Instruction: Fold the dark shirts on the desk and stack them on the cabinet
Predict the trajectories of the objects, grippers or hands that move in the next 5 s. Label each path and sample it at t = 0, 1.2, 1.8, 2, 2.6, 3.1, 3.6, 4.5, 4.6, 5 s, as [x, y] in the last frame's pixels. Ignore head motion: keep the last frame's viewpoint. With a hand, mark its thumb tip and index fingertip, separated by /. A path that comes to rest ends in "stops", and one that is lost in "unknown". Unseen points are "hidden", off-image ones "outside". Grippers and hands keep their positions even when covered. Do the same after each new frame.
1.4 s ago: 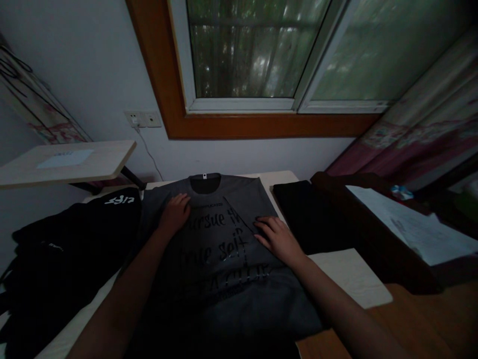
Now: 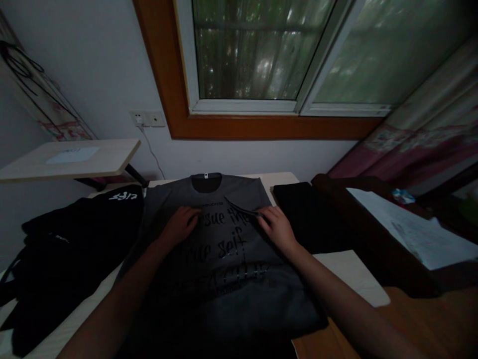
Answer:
left hand: [198, 218]/[202, 213] [243, 205]/[234, 186] [234, 205]/[237, 193] [239, 211]/[243, 203] [224, 207]/[226, 196] [185, 211]/[185, 200] [172, 219]/[172, 209] [149, 217]/[149, 206] [148, 217]/[146, 206] [150, 210]/[145, 201]
right hand: [259, 217]/[255, 214] [279, 223]/[278, 219] [262, 228]/[259, 225] [259, 210]/[254, 202] [248, 191]/[254, 183] [253, 201]/[256, 191] [266, 213]/[262, 205] [253, 215]/[250, 210] [237, 215]/[234, 211] [223, 216]/[219, 210]

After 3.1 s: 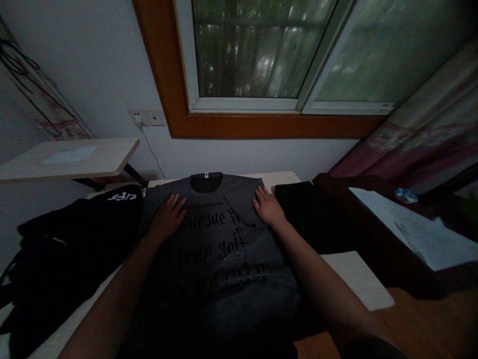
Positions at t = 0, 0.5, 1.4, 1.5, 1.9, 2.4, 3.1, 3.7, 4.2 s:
dark gray T-shirt with black lettering: [216, 267] [215, 269] [213, 274] [213, 274] [212, 271] [212, 271] [210, 273] stops
left hand: [185, 212]/[186, 200] [172, 220]/[172, 210] [149, 218]/[149, 207] [147, 218]/[146, 206] [149, 211]/[144, 201] [151, 212]/[143, 209] [165, 247]/[174, 233] [151, 244]/[157, 239] [149, 244]/[156, 239]
right hand: [255, 201]/[257, 191] [267, 213]/[263, 205] [255, 215]/[251, 211] [238, 216]/[235, 212] [224, 217]/[220, 211] [228, 214]/[222, 210] [227, 215]/[221, 211] [191, 213]/[190, 203] [186, 204]/[188, 190]

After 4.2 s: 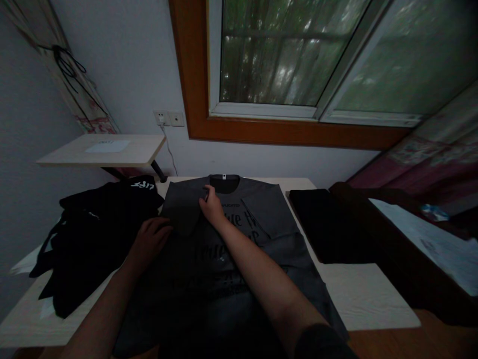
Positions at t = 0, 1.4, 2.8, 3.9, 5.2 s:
dark gray T-shirt with black lettering: [220, 269] [222, 271] [225, 269] [225, 270] [226, 261]
left hand: [167, 233]/[173, 230] [160, 236]/[169, 223] [185, 193]/[188, 183] [204, 192]/[203, 184] [203, 186]/[200, 178]
right hand: [202, 200]/[205, 187] [190, 233]/[186, 235] [204, 231]/[199, 220] [247, 192]/[247, 186] [245, 185]/[245, 179]

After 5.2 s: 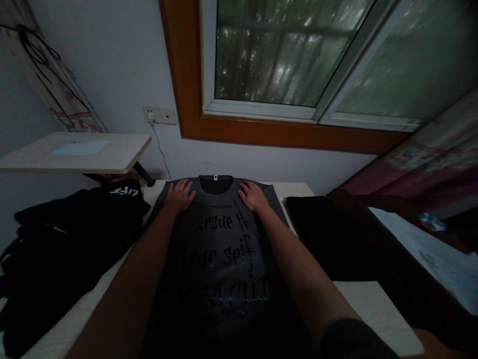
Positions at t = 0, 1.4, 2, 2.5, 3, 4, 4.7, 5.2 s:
dark gray T-shirt with black lettering: [217, 275] [217, 276] [219, 275] [219, 275] [217, 270] [216, 264] [216, 261] [216, 260]
left hand: [194, 192]/[192, 182] [170, 230]/[174, 219] [169, 227]/[174, 218] [170, 223]/[174, 215] [171, 216]/[176, 208] [172, 211]/[177, 203] stops
right hand: [239, 191]/[240, 184] [268, 221]/[266, 211] [269, 221]/[267, 210] [268, 219]/[267, 209] [266, 214]/[266, 205] [264, 208]/[264, 200] stops

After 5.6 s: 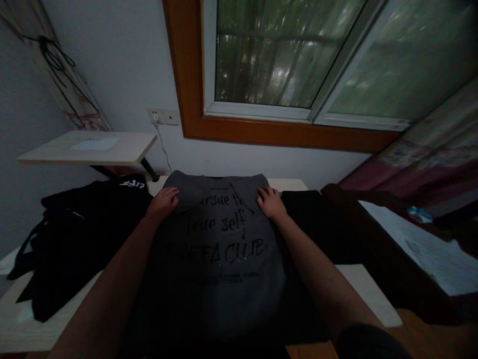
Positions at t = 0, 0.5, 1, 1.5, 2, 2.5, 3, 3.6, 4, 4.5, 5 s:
dark gray T-shirt with black lettering: [215, 246] [215, 247] [215, 247] [215, 241] [215, 239] [215, 240] [215, 238] [214, 229] [214, 230] stops
left hand: [176, 197]/[180, 191] [169, 210]/[172, 203] [170, 209]/[172, 201] [172, 199]/[175, 191] [171, 199]/[174, 191] [167, 211]/[171, 200] [168, 206]/[173, 198] [170, 196]/[173, 188] [169, 206]/[173, 196] [174, 222]/[178, 211] [183, 226]/[185, 213]
right hand: [258, 197]/[258, 189] [264, 206]/[263, 198] [263, 205]/[261, 197] [260, 197]/[259, 189] [260, 195]/[260, 188] [265, 208]/[262, 199] [264, 203]/[260, 196] [261, 195]/[257, 188] [263, 199]/[261, 190] [260, 210]/[259, 200] [209, 217]/[210, 202]

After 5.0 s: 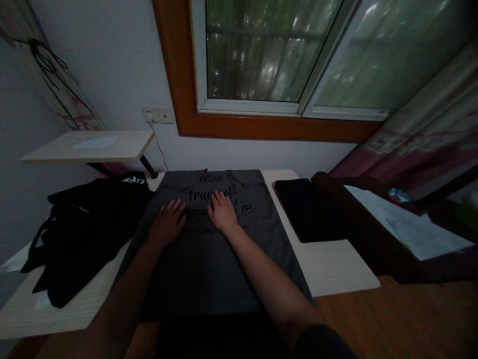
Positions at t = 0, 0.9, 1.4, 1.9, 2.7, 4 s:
left hand: [185, 217]/[186, 206] [176, 232]/[176, 216] [155, 241]/[158, 226] [138, 243]/[143, 231] [140, 244]/[135, 232] [162, 205]/[163, 199]
right hand: [208, 208]/[209, 194] [257, 203]/[258, 195] [263, 205]/[262, 197] [265, 206]/[264, 199] [277, 216]/[276, 207] [270, 195]/[268, 189]

